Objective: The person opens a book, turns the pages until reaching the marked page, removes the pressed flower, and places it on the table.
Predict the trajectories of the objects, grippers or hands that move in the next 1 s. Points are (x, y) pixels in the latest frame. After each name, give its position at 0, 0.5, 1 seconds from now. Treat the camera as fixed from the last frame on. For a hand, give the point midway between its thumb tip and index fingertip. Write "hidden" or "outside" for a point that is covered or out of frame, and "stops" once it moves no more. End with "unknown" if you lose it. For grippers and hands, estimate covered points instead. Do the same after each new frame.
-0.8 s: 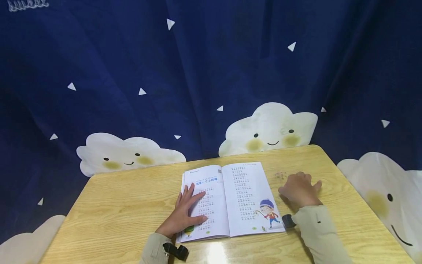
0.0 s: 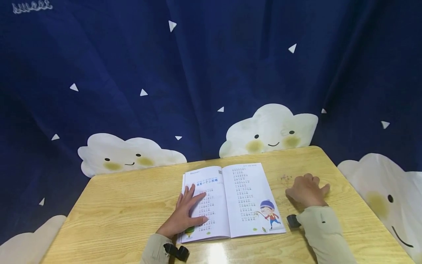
right hand: (295, 193) (294, 191) (276, 190)

